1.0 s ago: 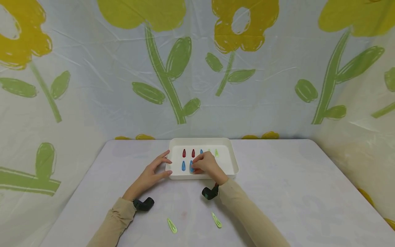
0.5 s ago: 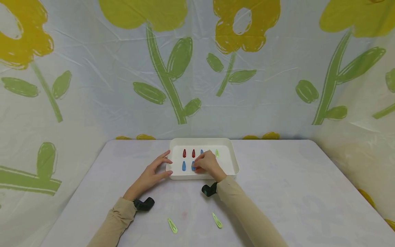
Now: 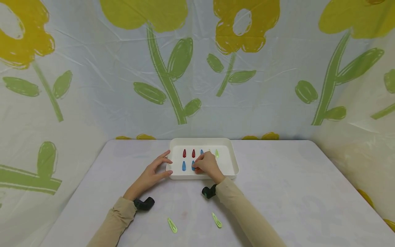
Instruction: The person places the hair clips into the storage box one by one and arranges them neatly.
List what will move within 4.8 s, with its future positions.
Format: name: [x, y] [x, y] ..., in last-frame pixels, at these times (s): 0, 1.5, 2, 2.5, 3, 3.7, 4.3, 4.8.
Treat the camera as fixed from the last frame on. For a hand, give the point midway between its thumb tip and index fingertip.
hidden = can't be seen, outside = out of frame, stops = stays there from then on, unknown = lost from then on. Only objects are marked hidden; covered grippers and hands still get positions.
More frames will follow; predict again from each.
right hand: [194, 165] [198, 157] [205, 163] [213, 175] [216, 184] [217, 191] [216, 192] [212, 192]

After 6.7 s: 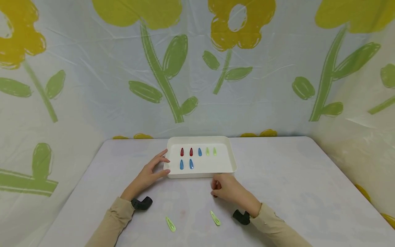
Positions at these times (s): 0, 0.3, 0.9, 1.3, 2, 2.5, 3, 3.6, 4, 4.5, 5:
red hair clip: hidden hidden hidden [208, 189] [206, 181] [204, 173] [203, 164] [204, 156] [201, 154] [199, 155] [199, 158]
right hand: [213, 193] [213, 193] [211, 193] [208, 192] [205, 182] [204, 174] [203, 165] [204, 157] [200, 153] [199, 154] [199, 157]

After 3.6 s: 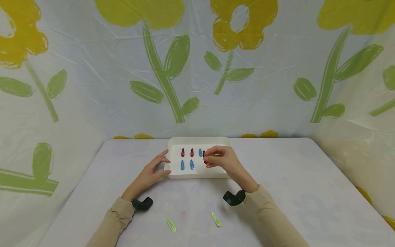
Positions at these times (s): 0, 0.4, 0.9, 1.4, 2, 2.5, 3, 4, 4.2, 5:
red hair clip: [205, 156] [202, 155] [200, 155] [200, 159] [200, 163] stops
right hand: [205, 157] [201, 154] [200, 154] [200, 157] [200, 163] [202, 165] [202, 165] [203, 163] [203, 160] [207, 159]

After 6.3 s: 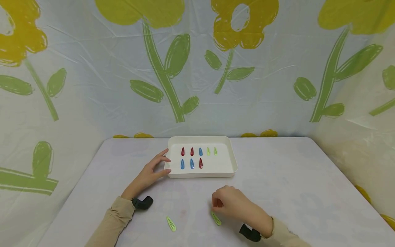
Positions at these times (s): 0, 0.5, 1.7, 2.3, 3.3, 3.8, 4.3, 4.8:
light green hair clip: [216, 218] hidden [214, 212] hidden hidden hidden hidden [209, 195]
right hand: [215, 210] [215, 219] [220, 217] [221, 216] [219, 214] [215, 210] [214, 203] [212, 197]

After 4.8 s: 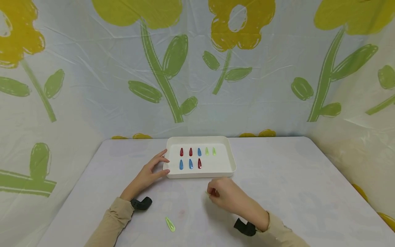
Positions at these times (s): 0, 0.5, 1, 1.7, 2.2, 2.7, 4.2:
light green hair clip: [208, 196] [209, 187] [208, 177] [207, 163] [208, 156] [209, 151] [209, 161]
right hand: [210, 197] [211, 189] [210, 181] [207, 165] [207, 155] [208, 149] [209, 159]

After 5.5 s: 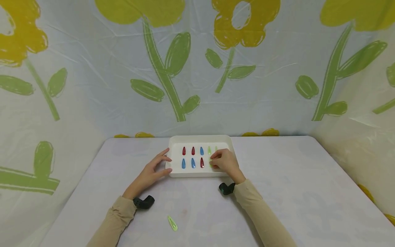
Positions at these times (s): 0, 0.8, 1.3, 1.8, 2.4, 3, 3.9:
right hand: [211, 162] [212, 159] [209, 153] [196, 157] [178, 176] [167, 209] [170, 229]

